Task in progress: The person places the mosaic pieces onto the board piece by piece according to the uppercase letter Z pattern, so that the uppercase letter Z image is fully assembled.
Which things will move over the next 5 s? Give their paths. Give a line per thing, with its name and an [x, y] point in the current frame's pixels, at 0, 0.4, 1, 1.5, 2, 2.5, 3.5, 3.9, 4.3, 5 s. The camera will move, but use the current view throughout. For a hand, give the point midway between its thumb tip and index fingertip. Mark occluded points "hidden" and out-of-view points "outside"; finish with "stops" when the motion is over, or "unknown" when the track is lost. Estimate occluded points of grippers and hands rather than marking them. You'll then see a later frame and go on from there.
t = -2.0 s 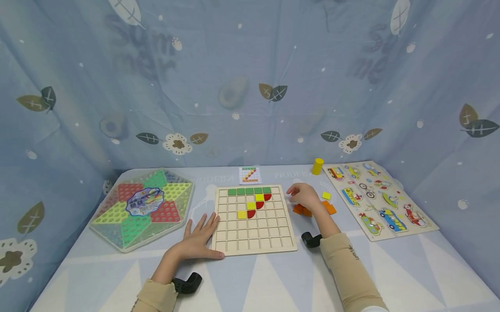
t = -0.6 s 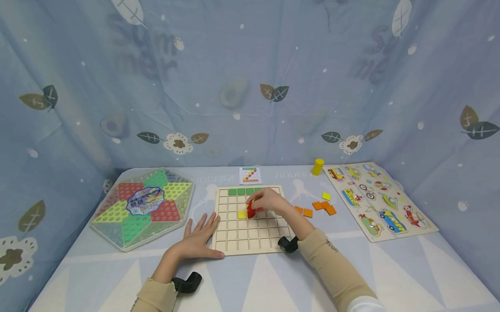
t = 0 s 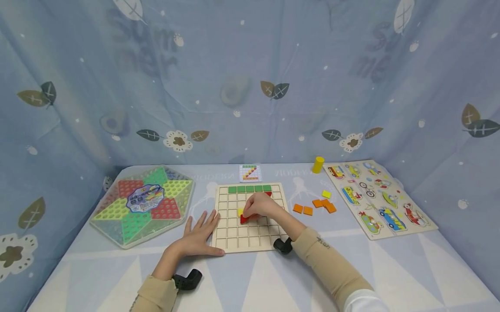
red quarter-circle tile: [244, 220] [243, 212] [243, 209] [240, 221] stops
yellow square tile: [327, 194] [327, 194] [327, 194] [327, 194] [327, 194] [327, 194] [322, 194] [321, 194] [302, 189] [236, 215]
right hand: [242, 216] [241, 209] [242, 207] [239, 218] [239, 218] [240, 218] [316, 190] [318, 193] [299, 189] [234, 212]

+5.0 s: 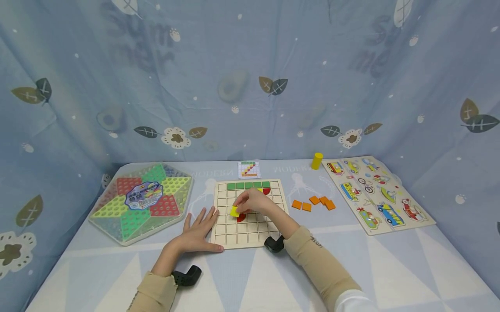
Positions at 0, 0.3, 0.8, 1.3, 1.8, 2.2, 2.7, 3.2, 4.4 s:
orange square tile: [296, 205] [296, 205] [296, 205] [296, 205] [296, 205] [296, 204] [278, 196] [238, 215] [231, 229]
right hand: [233, 209] [228, 216] [228, 217] [255, 201] [291, 195] [295, 204] [275, 196] [234, 213] [238, 216]

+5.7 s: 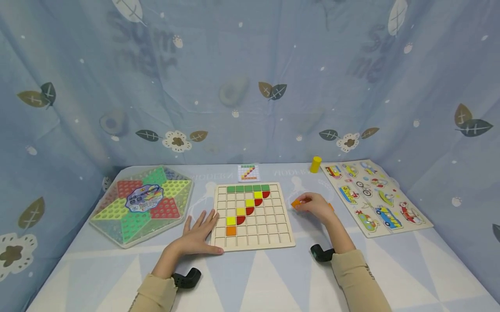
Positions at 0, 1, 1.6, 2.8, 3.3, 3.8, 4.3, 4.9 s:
orange square tile: [296, 204] [241, 229] stops
orange square tile: [313, 202] [313, 202] [313, 202] [313, 203] [307, 201] [260, 218] [252, 229] [252, 229]
right hand: [293, 206] [237, 228] [245, 220] [311, 204] [301, 202] [258, 216] [249, 228] [280, 208]

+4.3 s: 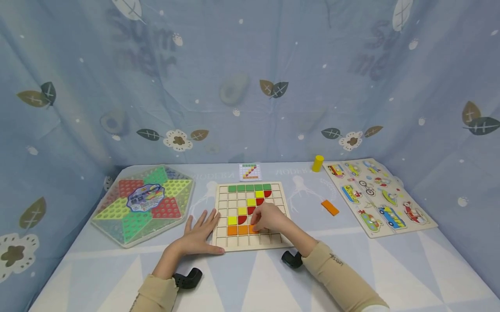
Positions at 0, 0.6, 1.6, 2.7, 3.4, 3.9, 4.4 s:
orange square tile: [327, 205] [327, 205] hidden [264, 228] stops
orange square tile: [333, 211] [333, 211] [333, 211] [333, 211] hidden hidden [316, 206]
right hand: [250, 228] [282, 208] [308, 203] [261, 228] [307, 206] [327, 211] [313, 204]

